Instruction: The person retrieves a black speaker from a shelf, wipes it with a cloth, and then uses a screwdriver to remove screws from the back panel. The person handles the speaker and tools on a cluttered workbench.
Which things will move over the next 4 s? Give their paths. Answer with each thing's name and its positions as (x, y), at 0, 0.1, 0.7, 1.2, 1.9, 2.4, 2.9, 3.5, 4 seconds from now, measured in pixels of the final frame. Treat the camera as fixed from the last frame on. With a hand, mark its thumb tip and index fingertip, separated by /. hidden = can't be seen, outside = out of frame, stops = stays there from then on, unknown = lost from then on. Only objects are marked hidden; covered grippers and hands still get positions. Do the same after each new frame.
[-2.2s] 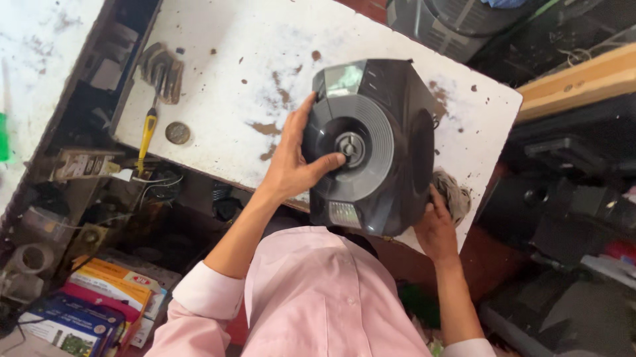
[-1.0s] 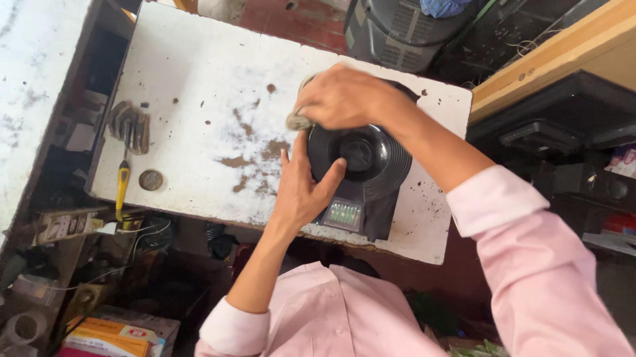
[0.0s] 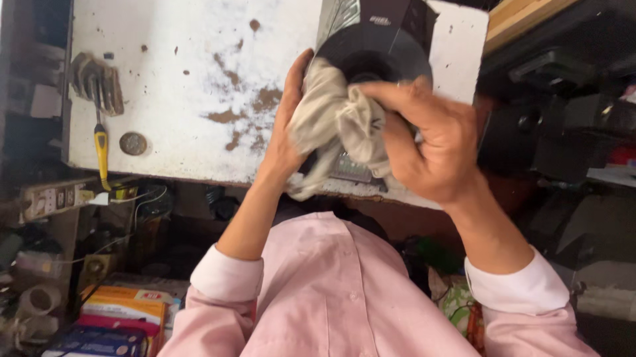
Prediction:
black speaker: (376, 74) (379, 66) (358, 98) (353, 97) (354, 91) (340, 105) (338, 131) (286, 109) (297, 99)
grey cloth: (336, 124) (323, 119) (355, 181) (405, 148) (417, 151) (425, 148) stops
left hand: (328, 101)/(306, 47) (322, 90)/(309, 45) (314, 80)/(306, 50) (307, 84)/(304, 51) (334, 100)/(296, 76) (331, 126)/(292, 95) (306, 201)/(265, 161) (222, 144)/(222, 136) (180, 131)/(204, 109)
right hand: (361, 119)/(337, 104) (340, 134)/(323, 100) (345, 201)/(339, 186) (395, 165)/(390, 154) (435, 145)/(442, 133) (397, 71)/(375, 74) (438, 68)/(400, 59) (367, 141)/(388, 101) (414, 92)/(411, 92)

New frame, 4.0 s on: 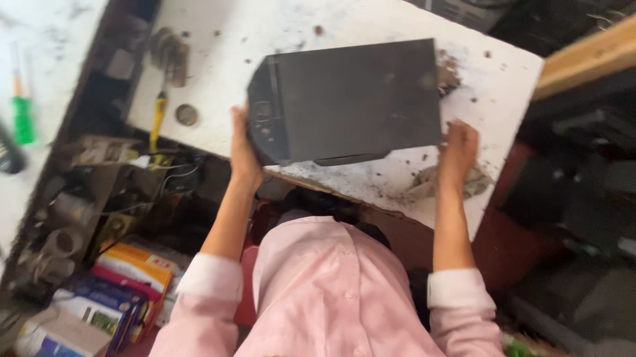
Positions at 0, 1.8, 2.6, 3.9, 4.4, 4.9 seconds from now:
black speaker: (344, 103) (355, 83) stops
bundled black power cord: (378, 171) (378, 171) (378, 171) (302, 175) (291, 162) (291, 162)
left hand: (233, 110)/(256, 96) (263, 32)/(278, 43) (299, 194)/(295, 161) (246, 211)/(247, 204) (252, 214)/(247, 203) (269, 231)/(269, 223)
right hand: (457, 118)/(452, 119) (417, 157)/(413, 155) (314, 249)/(286, 194) (286, 165)/(307, 157) (313, 194)/(318, 188) (296, 143)/(307, 136)

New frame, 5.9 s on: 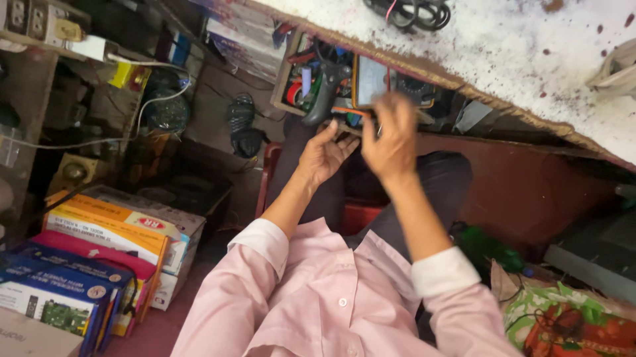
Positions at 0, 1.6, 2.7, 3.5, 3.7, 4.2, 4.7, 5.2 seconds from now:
bundled black power cord: (409, 13) (409, 13) (409, 13) (409, 13) (409, 13) (462, 18) (462, 55) (468, 59)
yellow and black multimeter: (390, 84) outside outside stops
green-handled screwdriver: hidden (387, 97) (421, 157) (516, 162) (466, 128) (458, 71) (448, 43) (439, 45)
left hand: (334, 117)/(340, 110) (336, 138)/(334, 110) (346, 118)/(357, 101) (424, 127)/(446, 138) (459, 53)/(466, 57) (451, 14)/outside outside outside
right hand: (362, 115)/(372, 92) (634, 119)/outside (424, 187)/(413, 175) (497, 166)/(503, 149) (464, 141)/(489, 103) (454, 84)/(460, 60) (452, 51)/(461, 24) (451, 51)/(457, 26)

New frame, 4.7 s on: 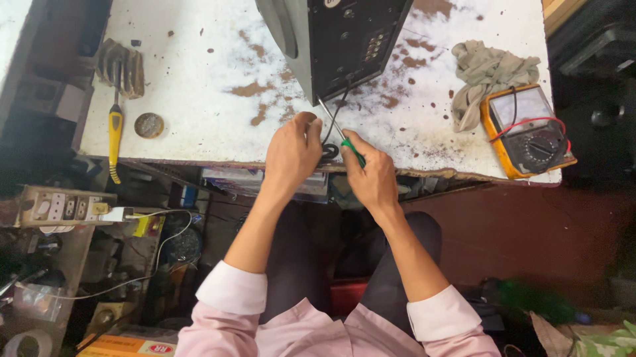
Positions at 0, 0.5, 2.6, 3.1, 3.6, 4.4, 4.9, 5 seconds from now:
left hand: (319, 120)/(316, 121) (326, 112)/(325, 112) unknown

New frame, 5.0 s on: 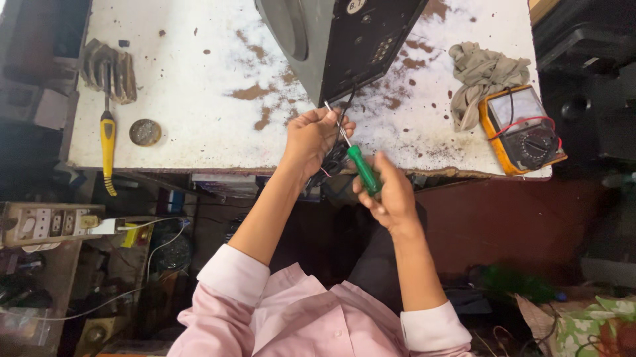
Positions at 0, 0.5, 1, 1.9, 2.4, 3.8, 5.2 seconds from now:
green-handled screwdriver: (354, 151) (356, 152) (358, 152) (362, 129) (359, 132) (364, 133) (393, 141)
left hand: (335, 111)/(339, 113) (332, 113)/(341, 115) (323, 99)/(327, 96) (312, 110)/(324, 100) (333, 86)/(336, 83) (347, 85)/(348, 102) (334, 74)/(346, 82)
right hand: (372, 155)/(353, 161) (372, 161)/(355, 166) (365, 159)/(367, 152) (365, 136)/(365, 120) (362, 138)/(363, 122) (359, 149)/(378, 128) (392, 148)/(403, 133)

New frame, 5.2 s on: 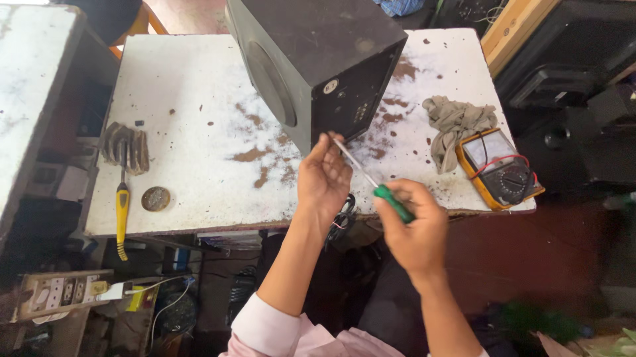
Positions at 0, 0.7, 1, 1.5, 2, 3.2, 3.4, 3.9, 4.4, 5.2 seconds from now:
green-handled screwdriver: (380, 189) (358, 162) (358, 162) (355, 139) (366, 155) (404, 171) (418, 142) (399, 125) (405, 115) (399, 122)
left hand: (322, 133)/(334, 140) (320, 114)/(335, 109) (319, 111)/(334, 108) (338, 112)/(340, 117) (335, 107)/(341, 115) (329, 109)/(336, 110) (342, 113)/(357, 102) (362, 80)/(369, 72) (382, 72)/(385, 82) (371, 71)/(382, 72)
right hand: (380, 196)/(388, 181) (360, 170)/(357, 146) (363, 164)/(348, 153) (364, 169)/(364, 147) (364, 184)/(367, 162) (406, 183)/(410, 159) (422, 154)/(421, 129) (406, 135)/(401, 114) (407, 127)/(402, 122) (404, 127)/(407, 115)

